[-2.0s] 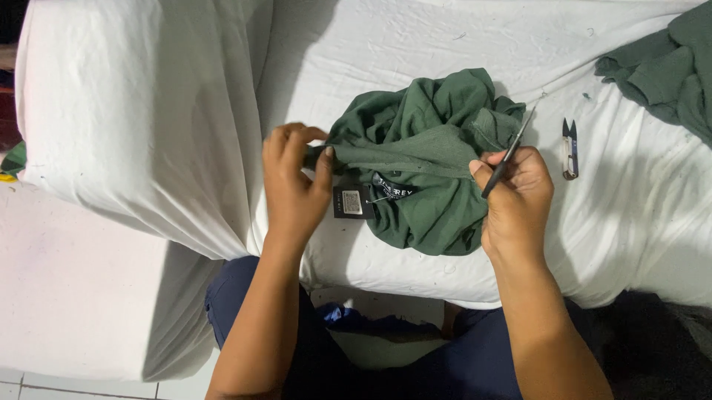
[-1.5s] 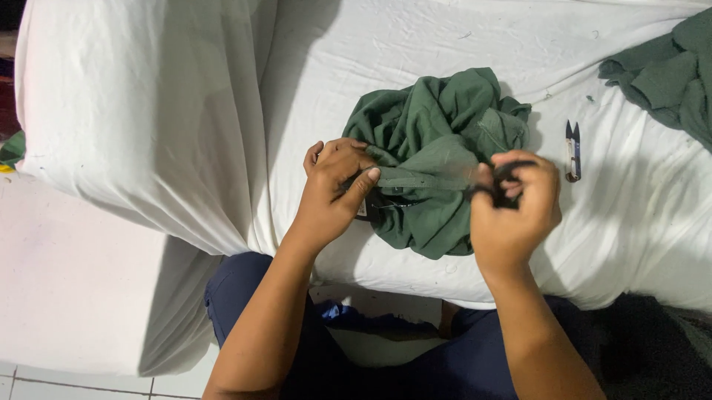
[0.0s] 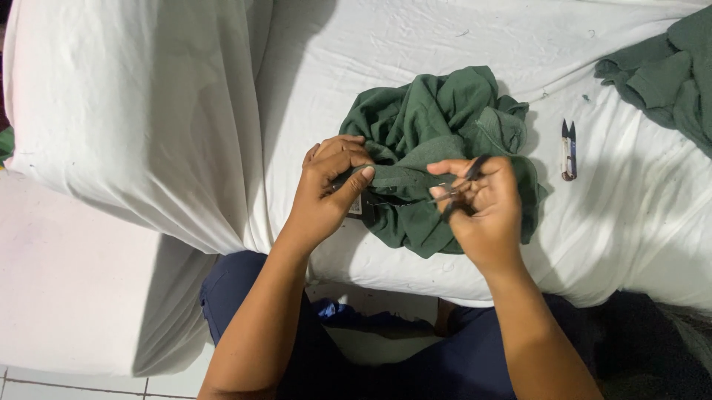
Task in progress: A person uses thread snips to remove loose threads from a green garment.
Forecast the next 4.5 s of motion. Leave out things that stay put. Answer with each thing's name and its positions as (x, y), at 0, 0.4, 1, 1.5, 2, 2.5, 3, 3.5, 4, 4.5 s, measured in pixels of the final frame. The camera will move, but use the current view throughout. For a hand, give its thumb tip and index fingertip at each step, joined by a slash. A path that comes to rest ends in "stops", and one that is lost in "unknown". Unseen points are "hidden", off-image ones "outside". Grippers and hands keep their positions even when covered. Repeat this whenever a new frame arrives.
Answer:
green shirt with hang tag: (434, 161) (435, 161) (426, 162) (429, 163) (453, 157) (458, 157) (459, 156) (454, 157) stops
black-handled scissors: (458, 187) (475, 182) (509, 168) (484, 167) (425, 204) (445, 192) (452, 189) (472, 186) (444, 178) (426, 175)
left hand: (372, 165)/(378, 169) (368, 171)/(371, 153) (323, 137)/(335, 145) (335, 142)/(347, 144) (378, 164)/(395, 156) (383, 173)/(400, 165) (407, 189)/(397, 165) (392, 176)/(382, 164) (383, 172)/(375, 154) (382, 174)/(376, 157)
right hand: (434, 187)/(463, 174) (443, 178)/(478, 163) (465, 173)/(499, 161) (463, 172)/(497, 160) (404, 190)/(434, 183) (415, 184)/(449, 176) (425, 182)/(457, 173) (442, 179)/(472, 174) (423, 194)/(458, 163) (426, 196)/(455, 161)

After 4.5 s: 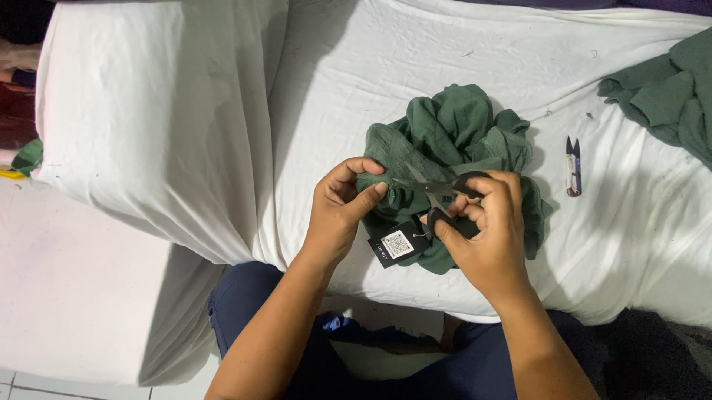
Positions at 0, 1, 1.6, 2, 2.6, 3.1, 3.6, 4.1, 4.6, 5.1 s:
black-handled scissors: (432, 190) (426, 201) (426, 200) (423, 198) (420, 200) (420, 200) (418, 203) (436, 202) (414, 203) (424, 201)
right hand: (431, 210)/(460, 177) (436, 214)/(464, 211) (436, 211)/(462, 213) (433, 213)/(462, 212) (429, 215)/(456, 216) (429, 214)/(454, 216) (424, 222)/(454, 215) (435, 218)/(460, 215) (418, 224)/(448, 212) (431, 215)/(452, 217)

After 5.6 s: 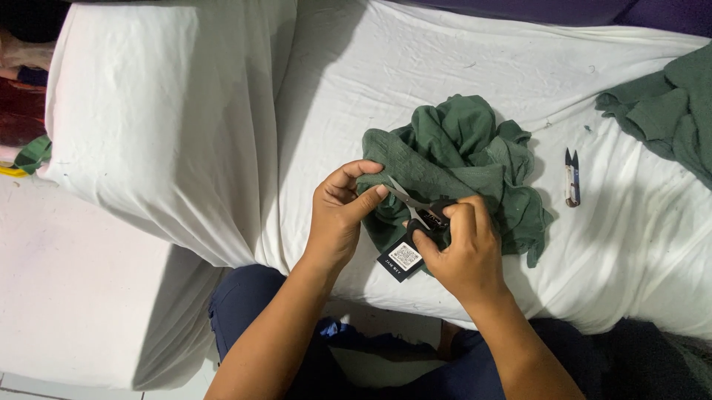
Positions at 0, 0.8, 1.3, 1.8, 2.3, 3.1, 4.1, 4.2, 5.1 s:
black-handled scissors: (414, 204) (427, 204) (470, 199) (455, 191) (494, 185) (479, 199) (481, 202) (479, 202) (466, 207)
left hand: (387, 190)/(378, 168) (383, 182)/(364, 150) (392, 199)/(378, 159) (372, 173)/(359, 149) (340, 155)/(332, 138) (412, 199)/(420, 199) (398, 189)/(402, 193) (411, 202)/(405, 193) (410, 205)/(412, 193)
right hand: (416, 224)/(447, 217) (431, 214)/(452, 217) (436, 209)/(477, 195) (436, 212)/(477, 181) (468, 195)/(501, 178) (450, 209)/(474, 190) (449, 211)/(475, 191) (448, 211)/(473, 193) (444, 221)/(472, 197)

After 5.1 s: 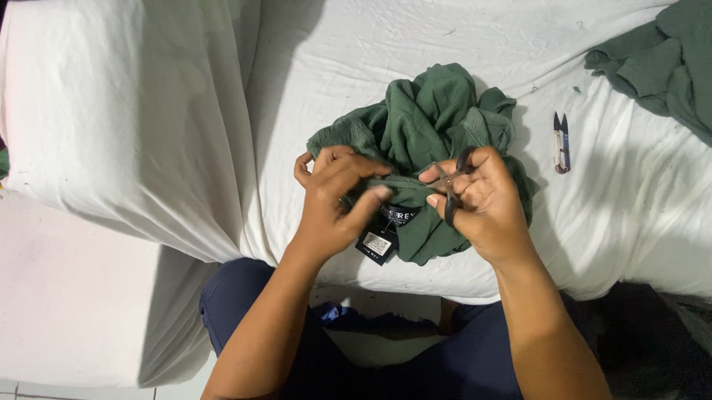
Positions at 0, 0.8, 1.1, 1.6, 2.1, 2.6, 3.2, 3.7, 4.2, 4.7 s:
black-handled scissors: (448, 183) (426, 198) (425, 199) (419, 213) (445, 194) (460, 173) (425, 195) (423, 192) (426, 189) (473, 162)
left hand: (386, 187)/(389, 174) (413, 204)/(409, 184) (406, 199)/(404, 193) (404, 198)/(402, 198) (398, 193)/(398, 191) (395, 190)/(393, 188) (386, 187)/(383, 186) (388, 187)/(382, 184) (388, 188)/(383, 183) (375, 175)/(376, 174)
right hand: (427, 200)/(453, 173) (419, 207)/(442, 179) (417, 208)/(441, 179) (407, 206)/(425, 190) (431, 185)/(452, 178) (437, 183)/(472, 174) (438, 215)/(459, 203) (437, 206)/(461, 197) (442, 195)/(460, 194) (452, 182)/(483, 176)

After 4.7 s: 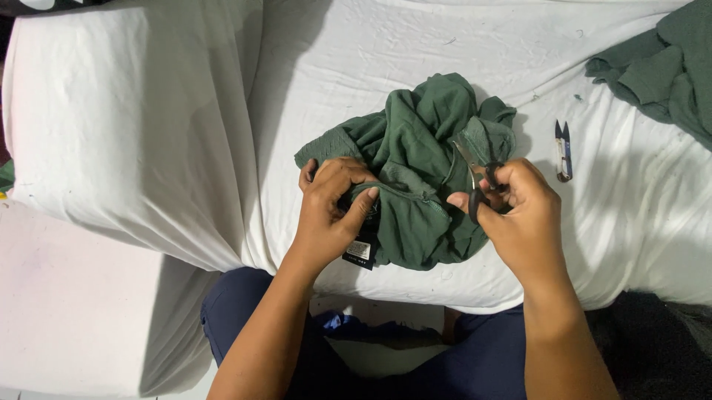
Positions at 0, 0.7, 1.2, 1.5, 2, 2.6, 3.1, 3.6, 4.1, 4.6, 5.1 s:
black-handled scissors: (475, 174) (467, 171) (438, 188) (425, 200) (420, 198) (454, 182) (427, 195) (426, 198) (420, 198) (395, 202) (399, 200)
left hand: (378, 189)/(379, 188) (357, 187)/(375, 183) (382, 203)/(381, 188) (376, 193)/(372, 187) (375, 194)/(373, 187) (373, 192)/(372, 185) (411, 214)/(407, 199) (377, 189)/(379, 181) (379, 189)/(377, 182) (364, 182)/(363, 179) (365, 185)/(364, 181)
right hand: (455, 195)/(486, 188) (446, 191)/(482, 153) (446, 209)/(470, 186) (439, 224)/(464, 196) (435, 222)/(455, 197) (453, 196)/(473, 189) (409, 211)/(434, 199) (429, 222)/(462, 198) (413, 226)/(450, 208) (389, 225)/(423, 219) (395, 220)/(424, 218)

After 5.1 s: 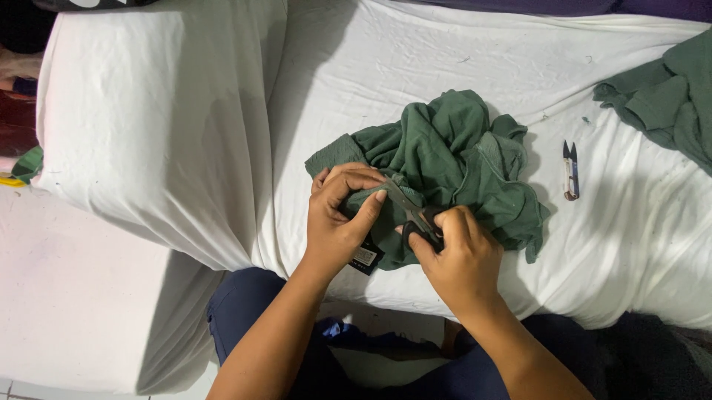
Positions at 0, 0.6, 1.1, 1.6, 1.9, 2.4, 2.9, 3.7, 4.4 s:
green shirt with hang tag: (434, 178) (441, 181) (445, 184) (451, 183) (448, 184) (442, 186) (441, 190) (448, 188) (441, 187)
black-handled scissors: (413, 209) (474, 204) (539, 191) (583, 180) (578, 177) (561, 173) (541, 195) (468, 199) (474, 204)
left hand: (384, 191)/(382, 188) (409, 207)/(407, 199) (413, 198)/(418, 184) (374, 198)/(378, 163) (385, 202)/(375, 163) (347, 169)/(337, 165) (336, 166)/(329, 152) (372, 202)/(376, 208) (382, 226)/(381, 188)
right hand: (407, 228)/(437, 228) (446, 212)/(470, 201) (490, 203)/(516, 193) (534, 187)/(555, 181) (528, 185)/(550, 181) (523, 185)/(547, 181) (517, 190)/(563, 194) (445, 217)/(474, 205) (454, 214)/(484, 205)

